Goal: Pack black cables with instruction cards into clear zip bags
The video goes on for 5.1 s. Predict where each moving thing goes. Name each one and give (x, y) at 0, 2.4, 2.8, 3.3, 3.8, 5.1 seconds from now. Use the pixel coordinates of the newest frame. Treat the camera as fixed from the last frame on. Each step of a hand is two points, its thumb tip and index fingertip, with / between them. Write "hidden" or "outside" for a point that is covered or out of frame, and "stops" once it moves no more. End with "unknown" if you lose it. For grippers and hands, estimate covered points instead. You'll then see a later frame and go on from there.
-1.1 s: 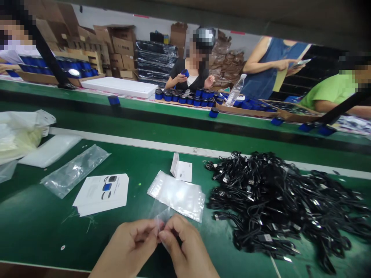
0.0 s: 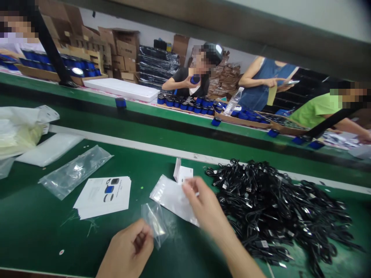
clear zip bag: (157, 222) (162, 203) (170, 200) (150, 231) (155, 222) (167, 230)
folded instruction card: hidden (187, 250) (183, 241) (146, 230) (151, 220) (162, 224)
coiled black cable: hidden hidden hidden hidden (223, 219) (167, 234)
left hand: (153, 230)/(146, 249) (157, 211)/(155, 223) (170, 229)/(173, 236) unknown
right hand: (182, 183)/(182, 188) (181, 242)/(175, 247) (180, 237)/(174, 238) (171, 237)/(176, 230) (225, 221)/(218, 224) (179, 245)/(171, 248)

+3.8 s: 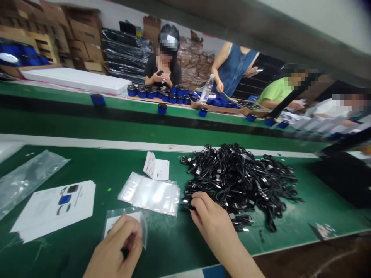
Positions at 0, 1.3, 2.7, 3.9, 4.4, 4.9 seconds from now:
clear zip bag: (125, 224) (137, 229) (137, 257) (122, 275) hidden hidden
folded instruction card: (121, 223) (132, 225) (136, 262) outside hidden hidden
coiled black cable: (196, 204) (137, 234) (139, 260) (124, 277) hidden hidden
clear zip bag: hidden hidden hidden hidden (157, 196) (134, 223)
left hand: (143, 233)/(139, 243) (140, 246)/(147, 252) (135, 232)/(133, 246) unknown
right hand: (197, 206)/(191, 210) (149, 241)/(142, 246) (154, 232)/(152, 244) (136, 252)/(133, 260) (166, 211)/(155, 204) (133, 261)/(124, 249)

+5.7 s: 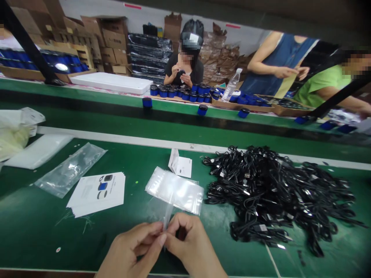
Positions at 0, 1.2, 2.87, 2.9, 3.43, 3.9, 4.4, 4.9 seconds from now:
clear zip bag: (166, 219) (151, 214) (148, 199) (148, 199) (166, 221) (143, 226) (148, 211) (146, 213)
folded instruction card: hidden hidden (168, 233) (170, 235) (175, 236) (139, 227) (146, 209) (145, 211)
coiled black cable: hidden hidden hidden hidden hidden hidden (237, 189) (173, 227)
left hand: (167, 233)/(168, 226) (144, 231)/(143, 245) (142, 206)/(143, 217) (142, 206)/(143, 217) (161, 231)/(165, 233) unknown
right hand: (162, 235)/(170, 242) (171, 235)/(171, 245) (161, 236)/(163, 250) (161, 236)/(163, 250) (174, 242)/(171, 255) (167, 231)/(169, 228) (237, 188)/(233, 184) (187, 231)/(177, 223)

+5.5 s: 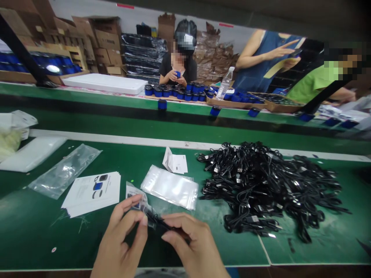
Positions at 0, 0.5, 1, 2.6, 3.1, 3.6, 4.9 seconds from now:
clear zip bag: (141, 203) (145, 205) (152, 234) (92, 257) (125, 256) (157, 254) hidden
folded instruction card: (138, 201) (143, 203) (150, 235) hidden hidden (156, 260) hidden
coiled black cable: (158, 222) (148, 211) (151, 235) hidden hidden (157, 257) hidden
left hand: (143, 218)/(146, 224) (152, 225)/(155, 235) (162, 244)/(163, 212) (155, 239)/(161, 233) unknown
right hand: (165, 233)/(160, 225) (158, 225)/(150, 228) (165, 231)/(158, 235) unknown

